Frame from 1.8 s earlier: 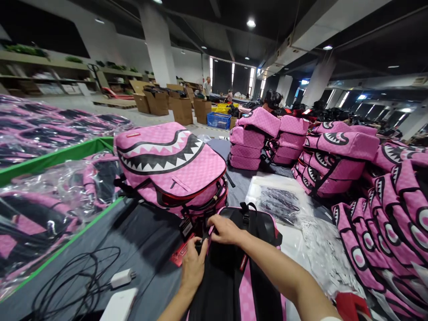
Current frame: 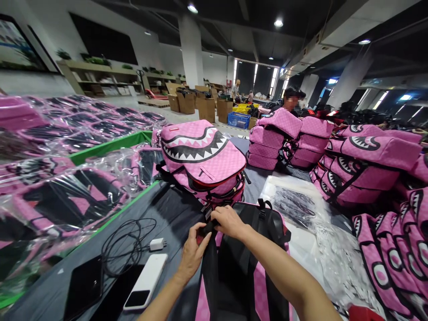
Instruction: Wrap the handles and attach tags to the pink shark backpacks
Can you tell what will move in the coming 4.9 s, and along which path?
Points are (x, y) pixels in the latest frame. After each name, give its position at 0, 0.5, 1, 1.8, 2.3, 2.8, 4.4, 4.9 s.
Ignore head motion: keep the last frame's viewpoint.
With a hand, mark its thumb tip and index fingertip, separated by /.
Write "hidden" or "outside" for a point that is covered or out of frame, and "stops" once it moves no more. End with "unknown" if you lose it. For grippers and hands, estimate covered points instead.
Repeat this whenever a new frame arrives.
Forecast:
pink shark backpack with black straps: (244, 269) (244, 274) (253, 260) (267, 261) (265, 286) (254, 264) (254, 262) (249, 258)
left hand: (209, 234)/(204, 226) (211, 223)/(207, 217) (247, 209)/(243, 207) (283, 207)/(275, 209) (271, 211)/(261, 206) (277, 248)/(271, 249) (267, 218)/(263, 213) (241, 209)/(241, 203)
right hand: (212, 229)/(211, 223) (228, 225)/(230, 227) (246, 296)/(246, 290) (286, 222)/(283, 225) (267, 184)/(266, 192) (297, 215)/(300, 214) (273, 299)/(277, 315) (256, 220)/(261, 208)

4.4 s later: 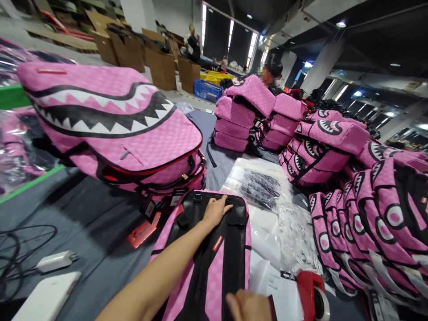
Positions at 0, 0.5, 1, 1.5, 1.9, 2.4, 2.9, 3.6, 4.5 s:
pink shark backpack with black straps: (209, 259) (205, 251) (200, 258) (203, 249) (204, 254) (195, 269) (200, 262) (197, 266) (199, 256)
left hand: (230, 206)/(226, 201) (199, 197)/(199, 191) (193, 221)/(196, 216) (205, 218)/(198, 205) (205, 215)/(200, 203) outside (197, 300)/(205, 299) (191, 277)/(196, 253) (201, 250)/(205, 230)
right hand: (227, 296)/(231, 309) (217, 209)/(224, 194) (218, 231)/(219, 216) (215, 211)/(220, 207) (200, 256)/(205, 230) (207, 246)/(207, 232) outside (211, 248)/(219, 227) (238, 212)/(237, 199)

